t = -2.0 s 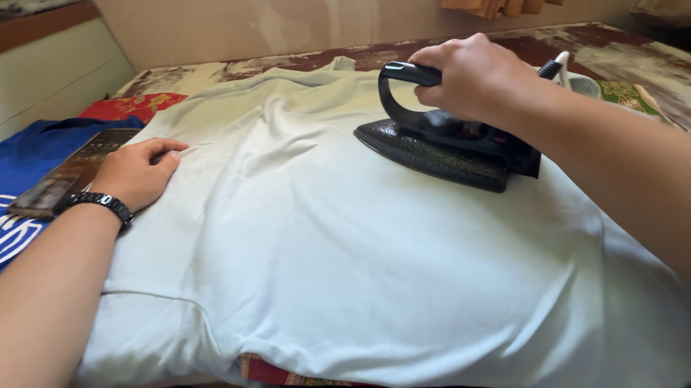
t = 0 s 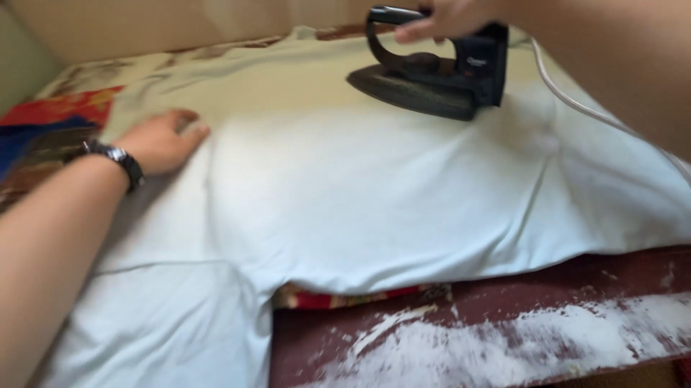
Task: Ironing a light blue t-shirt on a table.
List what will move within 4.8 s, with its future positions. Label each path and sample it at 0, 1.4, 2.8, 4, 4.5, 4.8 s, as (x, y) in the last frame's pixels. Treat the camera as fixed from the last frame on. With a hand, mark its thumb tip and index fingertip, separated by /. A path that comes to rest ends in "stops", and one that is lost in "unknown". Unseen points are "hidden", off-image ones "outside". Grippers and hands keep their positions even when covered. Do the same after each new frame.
black clothes iron: (432, 73) (268, 129) (239, 141) (342, 138) (395, 146) (407, 153)
left hand: (202, 127)/(185, 114) (71, 132)/(78, 120) (52, 159)/(52, 160) (73, 171)/(70, 177) (69, 175)/(70, 178) (77, 172)/(79, 176)
right hand: (400, 34)/(424, 17) (184, 97)/(233, 84) (146, 106)/(202, 100) (262, 99)/(303, 88) (332, 107)/(361, 95) (343, 122)/(370, 114)

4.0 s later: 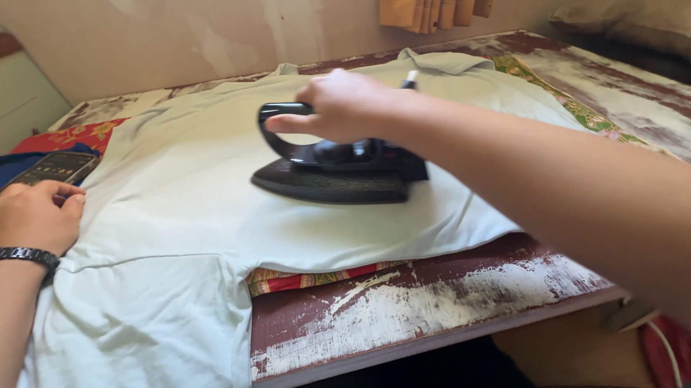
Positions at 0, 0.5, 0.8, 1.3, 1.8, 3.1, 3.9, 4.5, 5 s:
black clothes iron: (343, 164) (396, 171) (408, 179) (454, 160) (489, 148) (490, 157) (533, 138) (486, 152) (506, 155)
left hand: (81, 197)/(77, 204) (76, 201)/(78, 204) (84, 198)/(86, 202) (104, 203)/(104, 173) (104, 207)/(99, 174) (134, 183)/(147, 164) (231, 188)/(233, 160) (234, 184)/(233, 160) (234, 182)/(234, 162)
right hand: (265, 128)/(305, 116) (332, 135)/(361, 123) (343, 150)/(370, 140) (396, 125)/(419, 105) (432, 113)/(450, 87) (439, 126)/(457, 98) (484, 102)/(505, 77) (439, 114)/(456, 98) (462, 117)/(473, 99)

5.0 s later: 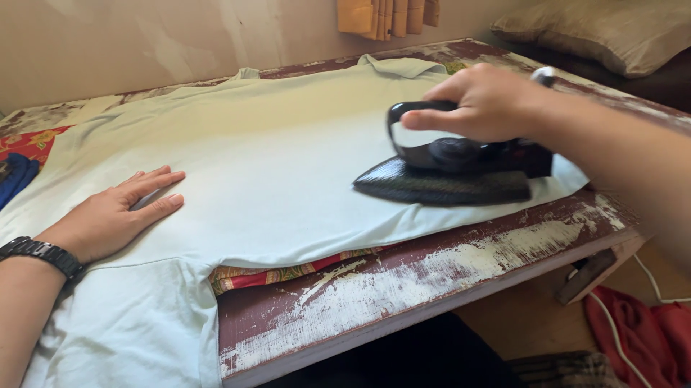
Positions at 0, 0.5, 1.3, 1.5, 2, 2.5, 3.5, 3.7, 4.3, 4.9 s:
black clothes iron: (453, 162) (428, 166) (423, 147) (426, 146) (394, 145) (388, 137) (421, 113) (429, 122) (425, 107) (424, 98)
right hand: (409, 127)/(421, 108) (379, 137)/(397, 115) (369, 114)/(394, 93) (374, 108)/(402, 91) (334, 109)/(366, 90) (334, 97)/(364, 82) (376, 68)/(409, 67) (382, 76)/(423, 86) (387, 62)/(429, 76) (389, 54)/(425, 67)

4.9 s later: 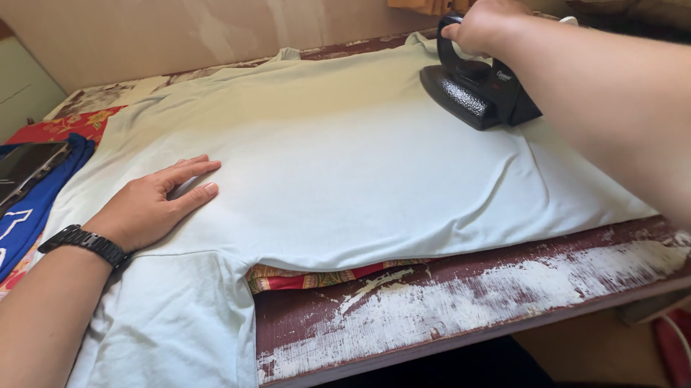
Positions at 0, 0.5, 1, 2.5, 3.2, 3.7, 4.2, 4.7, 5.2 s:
black clothes iron: (477, 84) (478, 95) (474, 88) (409, 107) (426, 147) (416, 154) (363, 170) (394, 171) (363, 178)
right hand: (441, 34)/(482, 49) (437, 45)/(488, 64) (431, 39)/(483, 56) (352, 63)/(390, 71) (373, 116)/(390, 105) (357, 125)/(381, 110) (297, 140)/(328, 122) (325, 142)/(359, 127) (293, 150)/(330, 136)

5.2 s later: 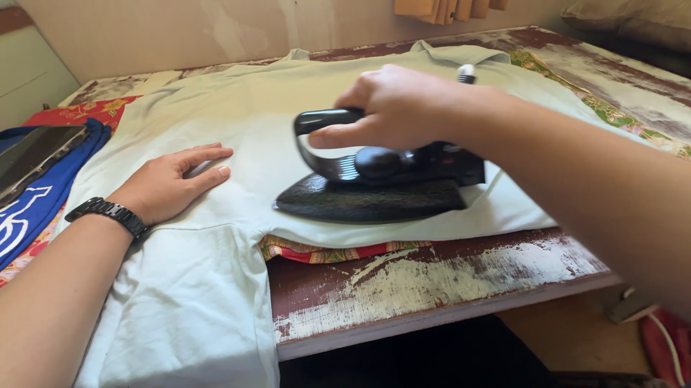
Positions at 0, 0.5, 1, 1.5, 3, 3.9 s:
black clothes iron: (379, 176) (363, 170) (403, 151) (350, 141) (366, 122) (443, 117)
left hand: (226, 172)/(230, 154) (224, 172)/(230, 153) (223, 170)/(228, 153) (224, 170)/(227, 153) (202, 160)/(202, 145) (199, 164)/(203, 151)
right hand: (314, 145)/(347, 134) (296, 138)/(332, 128) (339, 114)/(371, 102) (285, 105)/(322, 94) (313, 77)/(353, 76) (391, 69)/(431, 68)

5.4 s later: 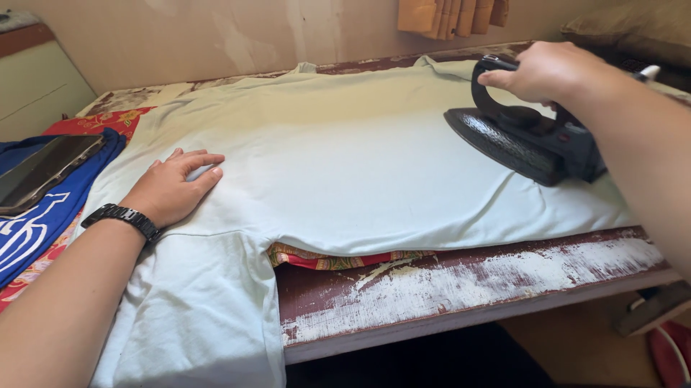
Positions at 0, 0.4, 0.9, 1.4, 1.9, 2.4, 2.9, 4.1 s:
black clothes iron: (523, 129) (539, 121) (556, 128) (551, 123) (553, 115) (606, 49) (667, 40) (631, 41)
left hand: (217, 174)/(220, 163) (220, 174)/(222, 163) (219, 174)/(221, 162) (225, 174)/(223, 165) (231, 170)/(225, 157) (230, 169)/(226, 155) stops
right hand: (480, 81)/(534, 94) (506, 73)/(555, 77) (518, 80)/(569, 87) (518, 75)/(568, 90) (534, 72)/(559, 73) outside/(652, 10) outside (660, 27)/(658, 38)

